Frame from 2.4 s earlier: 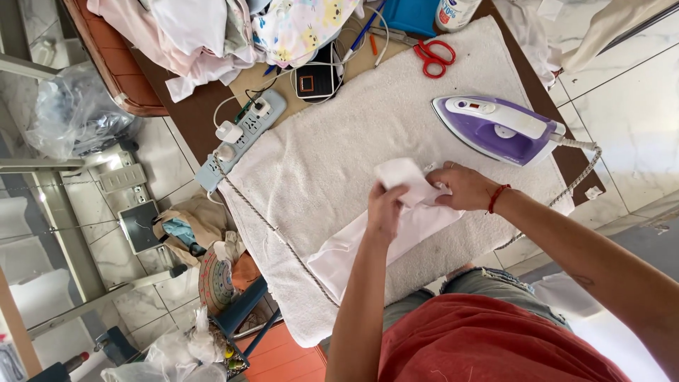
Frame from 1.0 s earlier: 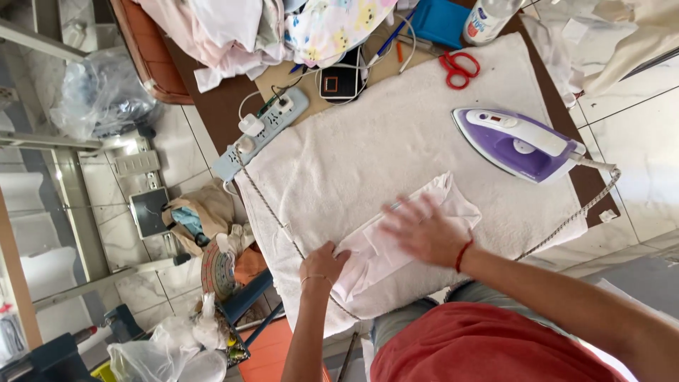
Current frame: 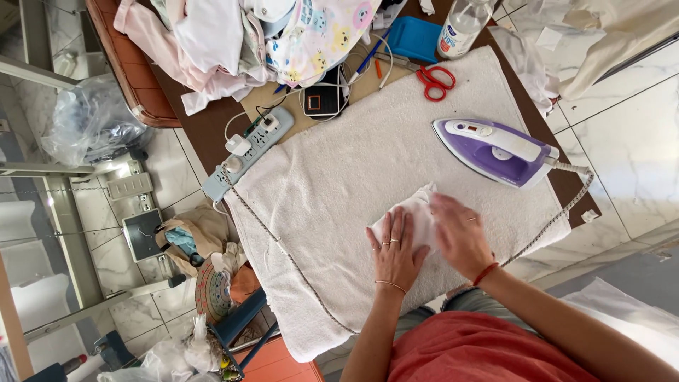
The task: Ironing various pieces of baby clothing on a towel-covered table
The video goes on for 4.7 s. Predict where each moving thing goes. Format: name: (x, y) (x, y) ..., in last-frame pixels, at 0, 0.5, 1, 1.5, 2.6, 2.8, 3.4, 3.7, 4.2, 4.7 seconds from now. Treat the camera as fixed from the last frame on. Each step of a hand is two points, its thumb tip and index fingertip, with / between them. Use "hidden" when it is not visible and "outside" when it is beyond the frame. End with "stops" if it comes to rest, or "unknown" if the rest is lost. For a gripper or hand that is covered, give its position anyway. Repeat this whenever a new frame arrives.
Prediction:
white baby shirt with teal pocket: (412, 221) (405, 233) (438, 211) (445, 223) outside outside outside stops
small white baby hat: (210, 34) (210, 34) (210, 34) (210, 34) (210, 34) (210, 34) (210, 34) (200, 26) (377, 193) (380, 194)
left hand: (426, 246)/(412, 218) (388, 256)/(365, 244) (436, 258)/(429, 226) (406, 227)/(401, 207) (317, 164)/(310, 145) (318, 167)/(311, 146) (345, 200)/(306, 155) (344, 209)/(304, 159) (323, 224)/(322, 202) (364, 242)/(357, 231)
right hand: (434, 225)/(427, 204) (414, 237)/(408, 204) (434, 225)/(430, 217) (449, 221)/(444, 209) outside outside outside outside (405, 221)/(399, 222) (414, 216)/(413, 215)

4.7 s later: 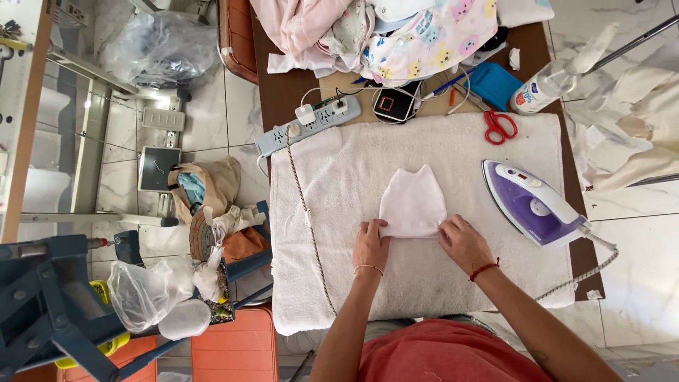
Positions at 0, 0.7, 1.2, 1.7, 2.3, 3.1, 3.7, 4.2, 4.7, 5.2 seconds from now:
small white baby hat: (413, 204) (432, 245) (434, 261) (450, 268) (439, 247) (424, 257) (424, 256) (424, 248) (415, 257) (408, 259)
purple and white iron: (533, 204) (533, 204) (533, 204) (533, 204) (533, 204) (533, 204) (533, 204) (533, 204) (445, 240) (447, 252)
left hand: (386, 239)/(384, 226) (416, 279)/(412, 267) (415, 255)/(417, 255) (395, 255)/(411, 247) (390, 263)/(395, 264) (413, 231)/(405, 227) (415, 231)/(408, 229) (409, 228)/(403, 215) (399, 288)/(391, 287) (394, 296)/(385, 298)
right hand: (441, 232)/(441, 231) (462, 259)/(462, 255) (460, 255)/(459, 245) (490, 247)/(477, 260) (482, 249)/(492, 249) (438, 263)/(437, 259) (442, 267)/(444, 263) (528, 209)/(539, 196) (445, 255)/(439, 230) (444, 280)/(425, 259)

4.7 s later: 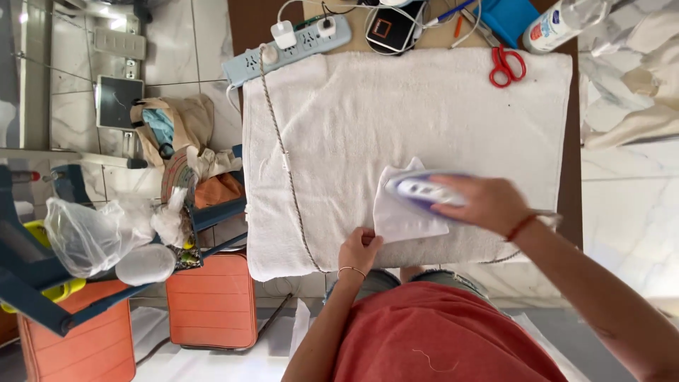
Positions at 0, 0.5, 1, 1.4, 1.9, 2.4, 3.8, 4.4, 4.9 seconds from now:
small white baby hat: (405, 208) (397, 209) (398, 220) (398, 220) (398, 220) (398, 220) (395, 193) (418, 185) (418, 185)
purple and white iron: (437, 192) (435, 209) (429, 209) (423, 210) (420, 222) (412, 226) (498, 208) (467, 222) (427, 222)
left hand: (384, 239)/(376, 237) (378, 246)/(369, 248) (350, 237)/(347, 239) (343, 230)/(333, 231) (344, 230)/(335, 231) (345, 230)/(336, 230) (417, 233)/(412, 225) (370, 221)/(367, 223) (350, 214)/(343, 221)
right hand: (440, 206)/(436, 179) (434, 233)/(417, 210) (428, 236)/(409, 213) (417, 237)/(402, 209) (419, 249)/(401, 222) (406, 252)/(392, 224) (491, 206)/(507, 184) (466, 228)/(467, 194) (417, 222)/(412, 194)

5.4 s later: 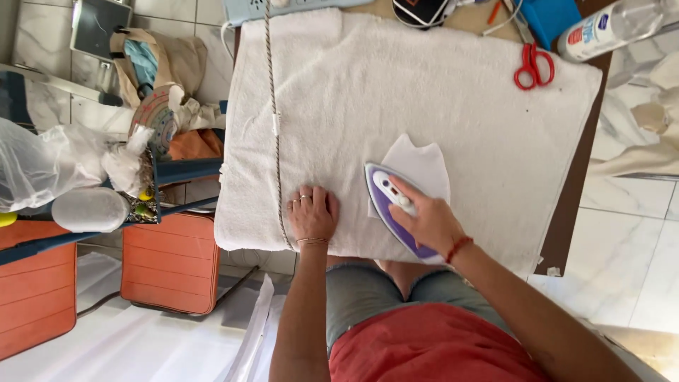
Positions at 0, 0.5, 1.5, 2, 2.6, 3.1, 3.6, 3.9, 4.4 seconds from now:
purple and white iron: (403, 210) (447, 209) (436, 211) (435, 202) (427, 204) (421, 189) (418, 197) (417, 212) (439, 215)
right hand: (390, 214)/(386, 182) (439, 206)/(441, 178) (435, 204)/(450, 178) (431, 193)/(445, 168) (424, 198)/(435, 170) (414, 182)/(424, 153) (409, 188)/(418, 160) (408, 215)/(404, 182) (429, 238)/(407, 207)

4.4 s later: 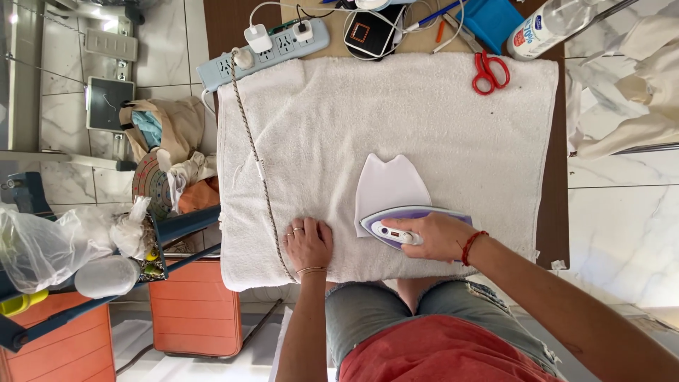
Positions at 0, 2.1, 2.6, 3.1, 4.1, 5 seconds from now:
purple and white iron: (414, 228) hidden hidden hidden (498, 213) (498, 213)
left hand: (320, 225)/(314, 231) outside outside outside (496, 309)/(478, 250) (364, 216)/(362, 191)

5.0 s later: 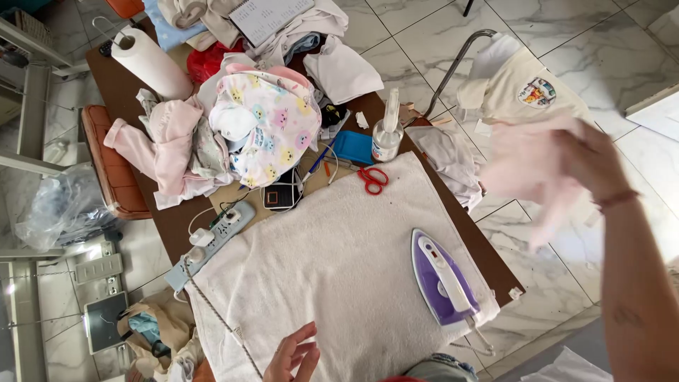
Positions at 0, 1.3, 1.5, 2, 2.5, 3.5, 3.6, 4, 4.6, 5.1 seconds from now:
pink baby pants: (159, 143) (159, 122) (158, 119) (189, 159) (343, 297) (293, 300) (303, 303) (305, 310) (298, 318) (301, 321)
left hand: (317, 347)/(312, 324) (130, 125)/(118, 125) (109, 138)/(82, 126) (20, 227)/outside outside/(257, 288) (226, 354)/(230, 361) (247, 352)/(251, 356) (264, 352)/(250, 348) (244, 355)/(243, 360) (262, 343)/(260, 344)

